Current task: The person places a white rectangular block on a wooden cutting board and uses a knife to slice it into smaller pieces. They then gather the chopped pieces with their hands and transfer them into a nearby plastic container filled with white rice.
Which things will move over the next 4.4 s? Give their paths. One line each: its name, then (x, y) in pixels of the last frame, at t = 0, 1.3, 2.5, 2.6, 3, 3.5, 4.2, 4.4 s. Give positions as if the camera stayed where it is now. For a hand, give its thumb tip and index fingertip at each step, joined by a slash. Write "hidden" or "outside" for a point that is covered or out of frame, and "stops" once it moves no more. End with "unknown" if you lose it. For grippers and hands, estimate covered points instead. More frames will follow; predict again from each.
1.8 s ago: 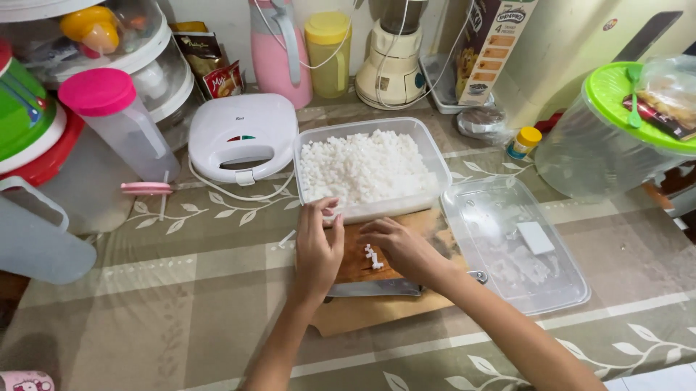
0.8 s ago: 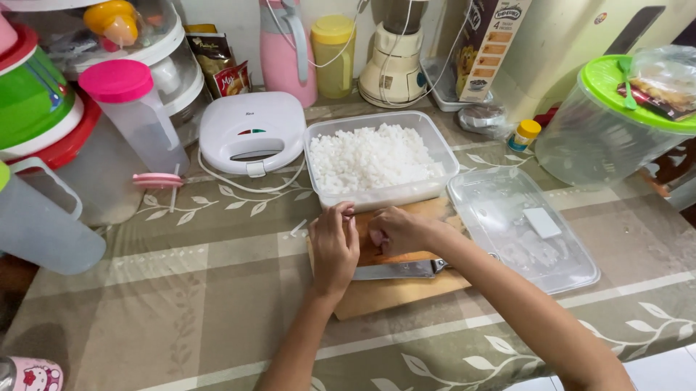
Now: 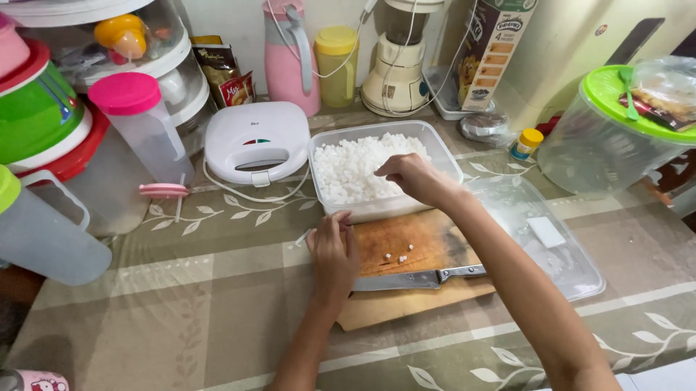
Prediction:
left hand: (348, 230)/(349, 215) (355, 232)/(356, 217) (354, 230)/(355, 218) (356, 227)/(359, 216) (360, 226)/(366, 211) (361, 225)/(365, 211) (396, 244)/(401, 230) (429, 257)/(438, 243)
right hand: (388, 176)/(379, 177) (413, 262)/(414, 264) (402, 183)/(400, 183) (396, 176)/(386, 173) (402, 232)/(396, 239) (400, 230)/(398, 232) (521, 200)/(515, 194) (535, 235)/(551, 221)

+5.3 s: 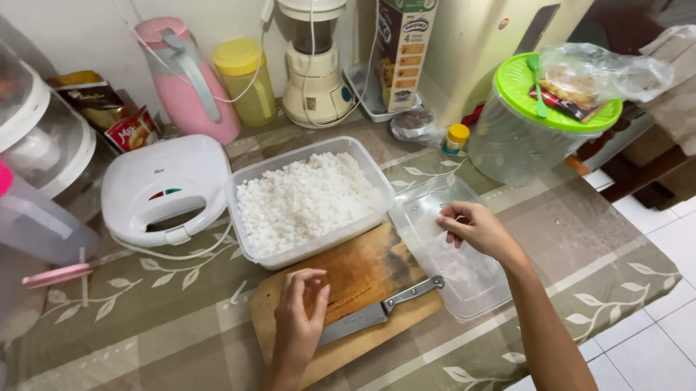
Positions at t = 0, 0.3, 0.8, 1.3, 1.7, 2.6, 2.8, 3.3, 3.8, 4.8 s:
kitchen knife with metal handle: (370, 315) (370, 315) (370, 315) (370, 315) (359, 293) (364, 277) (361, 278) (368, 274) (369, 277) (369, 280)
white rectangular block: (448, 222) (348, 275) (332, 298) (324, 307) (324, 307) (322, 299) stops
left hand: (325, 289)/(325, 274) (346, 286)/(332, 262) (314, 318)/(329, 304) (310, 349)/(308, 331) (347, 350)/(345, 333) (363, 327)/(341, 296) (362, 326)/(341, 296) (362, 326)/(341, 296) (362, 327)/(341, 298) (359, 330)/(342, 303)
right hand: (437, 219)/(443, 230) (354, 265)/(360, 272) (347, 284)/(342, 287) (380, 325)/(373, 308) (376, 288)/(374, 291) (376, 271)/(364, 274) (370, 272)/(362, 273) (379, 267)/(367, 268) (382, 270)/(367, 274) (381, 274)/(370, 276)

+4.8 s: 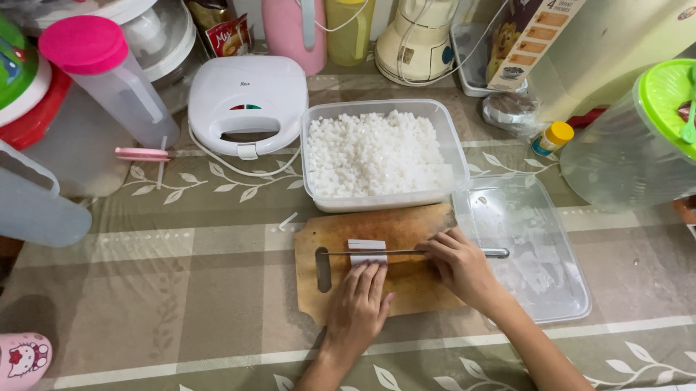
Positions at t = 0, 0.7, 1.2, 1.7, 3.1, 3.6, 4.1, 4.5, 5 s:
kitchen knife with metal handle: (413, 252) (416, 251) (413, 260) (416, 259) (422, 263) (439, 266) (441, 294) (444, 305) (431, 306)
white rectangular block: (368, 252) (368, 253) (368, 254) (368, 253) (367, 250) (365, 252) (378, 249) (410, 236) (378, 251)
left hand: (393, 294)/(385, 264) (392, 294)/(385, 264) (390, 294)/(385, 268) (390, 295)/(385, 268) (378, 288)/(375, 273) (349, 251)/(351, 236) (379, 254)/(386, 236) (414, 240)/(410, 225) (376, 246)/(380, 245)
right hand: (430, 251)/(418, 248) (441, 249)/(423, 246) (432, 257)/(417, 255) (440, 255)/(423, 252) (458, 265)/(430, 259) (459, 273)/(453, 267) (449, 316)/(449, 306) (445, 316)/(443, 310) (434, 315)/(432, 309)

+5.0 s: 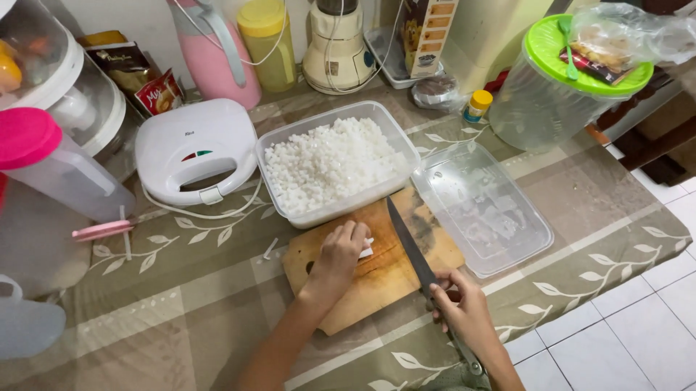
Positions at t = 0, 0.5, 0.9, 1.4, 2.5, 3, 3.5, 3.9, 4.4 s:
kitchen knife with metal handle: (427, 279) (408, 290) (392, 298) (398, 301) (393, 309) (384, 306) (394, 314) stops
left hand: (362, 244)/(365, 241) (368, 262)/(365, 254) (367, 264)/(365, 242) (365, 261)/(360, 241) (365, 264)/(357, 244) (361, 263)/(355, 243) (360, 265)/(352, 245) stops
right hand: (432, 286)/(429, 282) (416, 304)/(409, 282) (401, 313)/(389, 290) (404, 319)/(396, 298) (400, 323)/(392, 310) (388, 313)/(379, 293) (398, 325)/(389, 310) (386, 316)/(380, 303) (391, 324)/(384, 310)

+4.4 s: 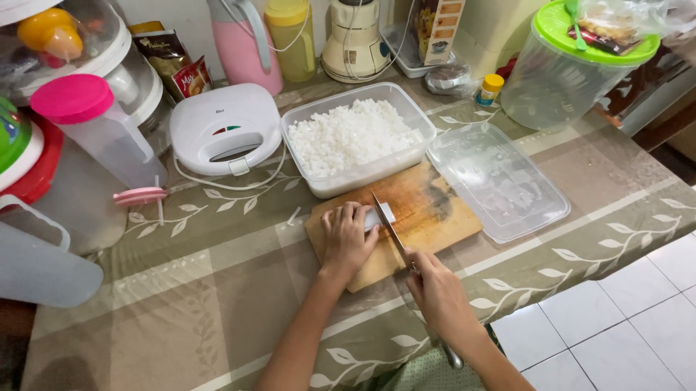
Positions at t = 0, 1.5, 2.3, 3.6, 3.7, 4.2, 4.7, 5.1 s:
kitchen knife with metal handle: (410, 265) (398, 264) (405, 269) (394, 264) (394, 262) (406, 270) (396, 265) (398, 268)
left hand: (378, 227)/(369, 209) (371, 229)/(362, 210) (369, 229)/(359, 212) (365, 230)/(354, 213) stops
right hand: (412, 275)/(404, 261) (399, 270)/(393, 256) (408, 277)/(399, 264) (393, 269)/(391, 255) (393, 269)/(390, 253) (411, 279)/(400, 266) (396, 272)/(391, 263) (403, 276)/(392, 263)

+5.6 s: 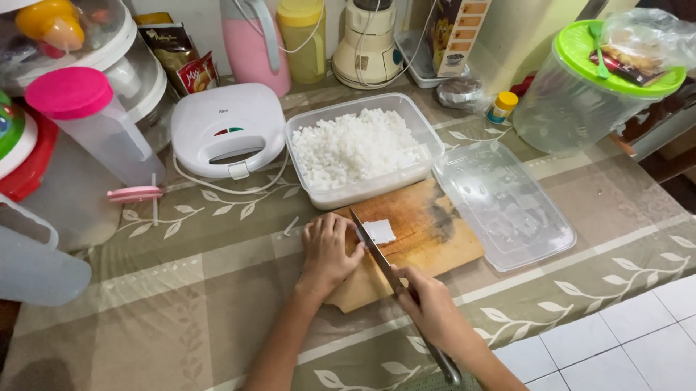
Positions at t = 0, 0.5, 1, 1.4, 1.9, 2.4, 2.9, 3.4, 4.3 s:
kitchen knife with metal handle: (397, 286) (419, 272) (433, 255) (422, 251) stops
white rectangular block: (377, 232) (375, 232) (375, 232) (376, 232) (375, 232) (379, 230) (379, 231) (379, 226) (369, 150)
left hand: (362, 244)/(352, 229) (359, 241)/(354, 226) (343, 238)/(343, 227) (361, 249)/(357, 232) (372, 254)/(358, 223) (372, 251)/(361, 226) (361, 247)/(360, 224) (370, 242)/(369, 219) (370, 150)/(368, 155)
right hand: (403, 290)/(393, 278) (427, 278)/(411, 261) (447, 251)/(424, 246) (431, 245)/(405, 243) (410, 240)/(403, 221) (396, 240)/(383, 216) (390, 240)/(380, 218) (388, 237)/(377, 216) (374, 146)/(373, 147)

